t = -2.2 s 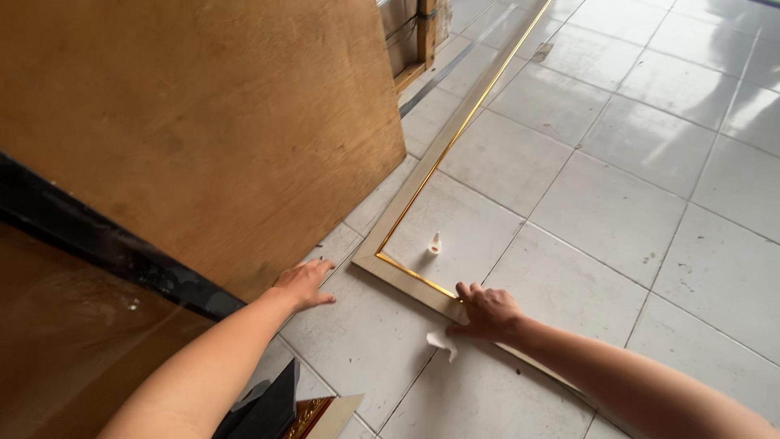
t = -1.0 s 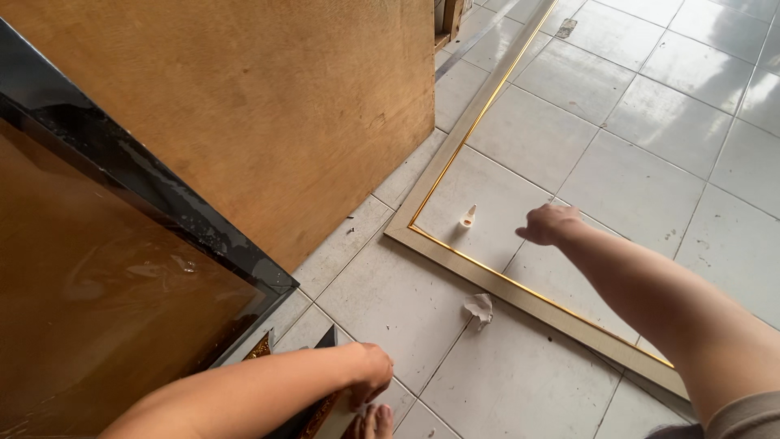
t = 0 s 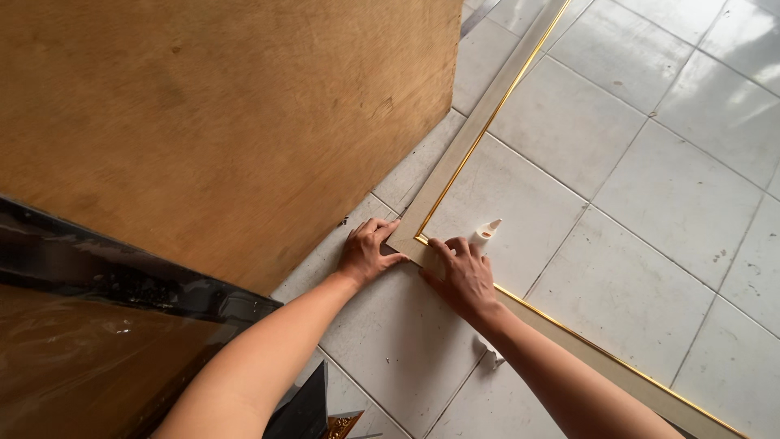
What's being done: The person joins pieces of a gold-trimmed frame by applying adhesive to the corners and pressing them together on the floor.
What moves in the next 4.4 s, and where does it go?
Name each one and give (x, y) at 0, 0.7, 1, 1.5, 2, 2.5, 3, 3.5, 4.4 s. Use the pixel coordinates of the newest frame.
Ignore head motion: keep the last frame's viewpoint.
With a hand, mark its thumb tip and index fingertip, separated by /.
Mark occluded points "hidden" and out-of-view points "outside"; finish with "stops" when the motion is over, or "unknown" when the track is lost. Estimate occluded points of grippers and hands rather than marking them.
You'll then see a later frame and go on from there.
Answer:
small white glue bottle: (484, 234) (484, 234) (484, 234) (484, 234) (433, 235) (406, 240) (382, 244) (359, 234) (362, 239)
small white bottle cap: (495, 224) (495, 224) (495, 224) (495, 224) (483, 228) (470, 232) (455, 236) (475, 242) (511, 252)
left hand: (404, 257)/(398, 222) (406, 256)/(402, 220) (405, 255)/(401, 221) (397, 257)/(393, 221) (446, 255)/(433, 226) (415, 249)/(421, 253) (383, 254)/(390, 247) (362, 237)/(364, 226) (369, 242)/(370, 229)
right hand: (423, 274)/(433, 240) (415, 263)/(423, 235) (418, 265)/(427, 234) (491, 234)/(528, 199) (446, 219)/(450, 225) (417, 230)/(419, 249) (431, 247)/(434, 243) (432, 245)/(428, 224) (406, 263)/(404, 223)

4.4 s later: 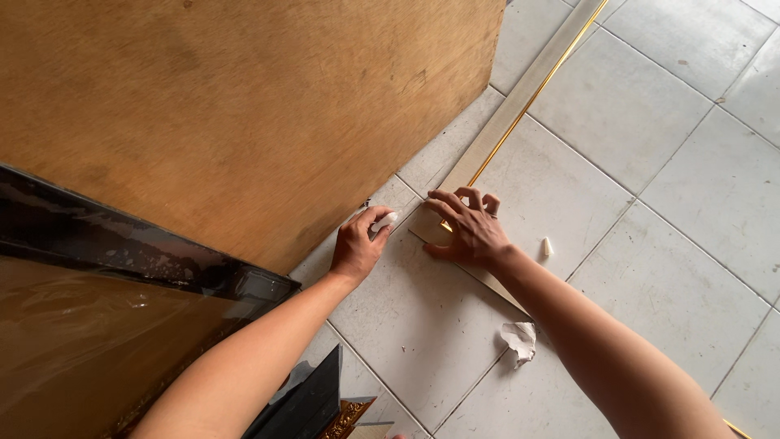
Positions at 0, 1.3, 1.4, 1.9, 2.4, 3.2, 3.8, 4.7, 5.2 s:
small white glue bottle: (384, 222) (386, 230) (386, 227) (391, 227) (391, 226) (390, 226) (434, 322) hidden hidden
crumpled white paper: (519, 341) (519, 341) (519, 341) (519, 341) (519, 341) (519, 341) (519, 341) (513, 351) (440, 285)
left hand: (392, 227)/(393, 213) (380, 239)/(387, 226) (379, 236)/(387, 223) (382, 234)/(390, 226) (382, 230)/(384, 228) (382, 231)/(386, 227) (444, 331)/(448, 322) (483, 322)/(500, 344) (512, 376)/(526, 384)

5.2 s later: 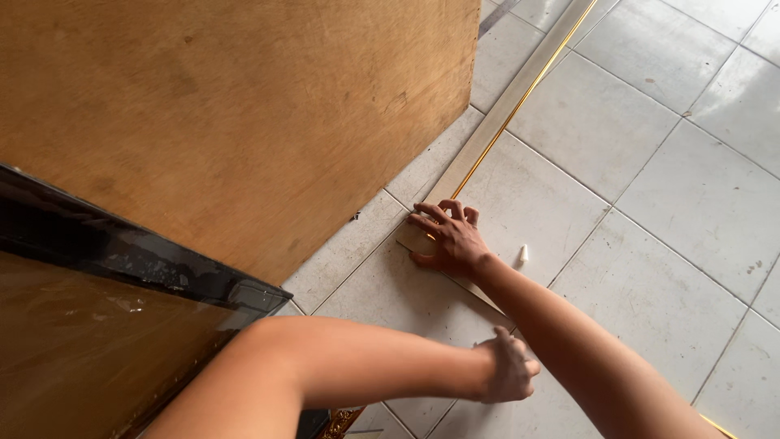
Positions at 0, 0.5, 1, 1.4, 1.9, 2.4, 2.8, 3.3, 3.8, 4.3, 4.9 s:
crumpled white paper: (428, 293) (365, 237) (387, 230) (385, 229) (386, 234) (340, 262) (300, 286) stops
left hand: (499, 380)/(513, 388) (375, 239)/(378, 233) (387, 227)/(387, 220) (389, 236)/(386, 227) (384, 249)/(390, 224) (375, 255)/(369, 247) (401, 262)/(389, 225) (405, 255)/(398, 244) (401, 234)/(402, 220) (400, 234)/(404, 219) (415, 251)/(408, 214)
right hand: (412, 258)/(407, 220) (417, 258)/(408, 216) (415, 258)/(408, 216) (416, 259)/(407, 217) (405, 249)/(403, 222) (398, 251)/(397, 224) (506, 224)/(521, 221) (429, 387)/(410, 348) (430, 237)/(435, 226) (420, 231)/(426, 229) (428, 232)/(432, 232)

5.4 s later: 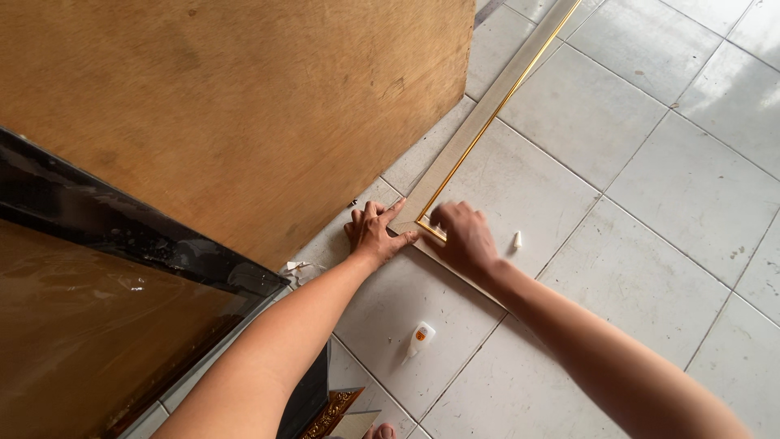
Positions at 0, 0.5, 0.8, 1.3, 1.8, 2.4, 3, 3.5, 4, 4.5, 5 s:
small white glue bottle: (419, 338) (414, 306) (431, 235) (441, 223) (440, 216) (430, 231) (429, 230) (428, 229) (427, 228) (485, 204) (507, 195)
right hand: (420, 239)/(434, 224) (419, 317)/(415, 303) (428, 241)/(428, 224) (439, 235)/(445, 227) (439, 226)/(440, 212) (433, 241)/(434, 229) (430, 239)/(431, 230) (431, 235)/(431, 229) (431, 236)/(430, 230) (473, 211)/(483, 194) (459, 232)/(460, 216)

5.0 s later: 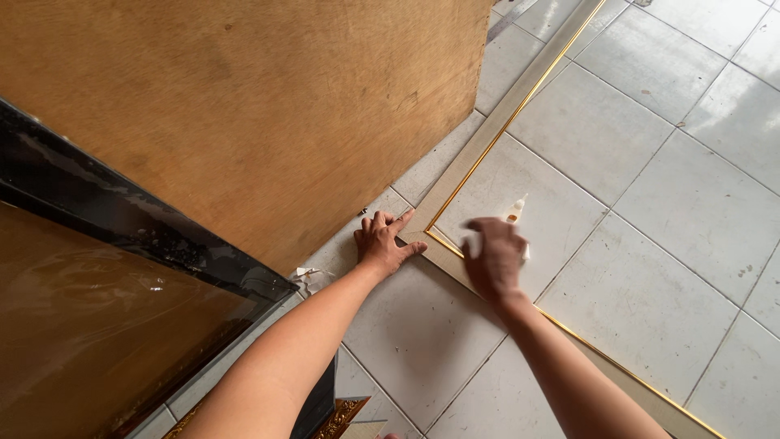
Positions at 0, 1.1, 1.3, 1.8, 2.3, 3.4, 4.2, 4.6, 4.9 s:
L-shaped beige gold-trimmed frame: (419, 224) (419, 224) (425, 220) (428, 215) (404, 211) (414, 199) (378, 233) stops
long beige gold-trimmed molding strip: (364, 430) (364, 430) (364, 430) (364, 430) (364, 430) (364, 430) (364, 430) (364, 430) outside
left hand: (423, 245)/(412, 211) (414, 224)/(407, 220) (428, 219)/(407, 222) (428, 251)/(433, 237) (417, 266)/(411, 226) (410, 210)/(399, 187) (274, 327)/(273, 306) outside outside
right hand: (467, 242)/(468, 226) (484, 224)/(479, 235) (478, 235)/(477, 236) (489, 234)/(496, 254) (457, 257)/(458, 245) (424, 291)/(437, 265) (265, 359)/(283, 341) outside outside

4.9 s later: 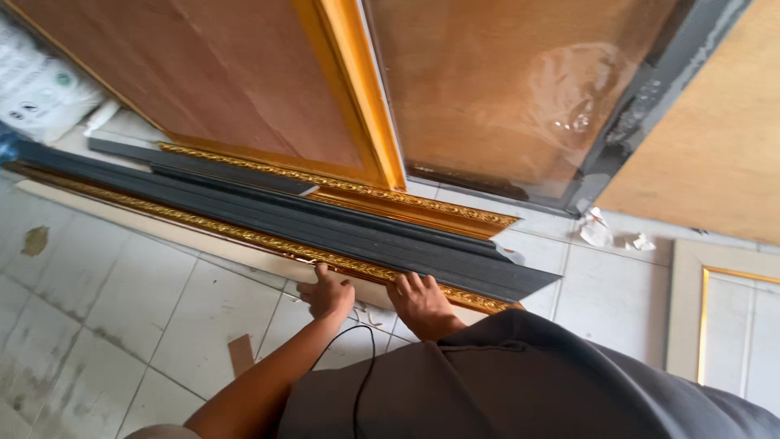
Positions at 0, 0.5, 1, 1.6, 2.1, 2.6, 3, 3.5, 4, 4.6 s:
long beige gold-trimmed molding strip: (274, 265) (403, 259) outside outside outside outside outside outside outside outside
left hand: (347, 281)/(328, 272) (486, 279)/(501, 246) outside outside outside outside outside outside outside outside
right hand: (400, 308)/(396, 296) (599, 290)/(587, 253) outside outside outside unknown

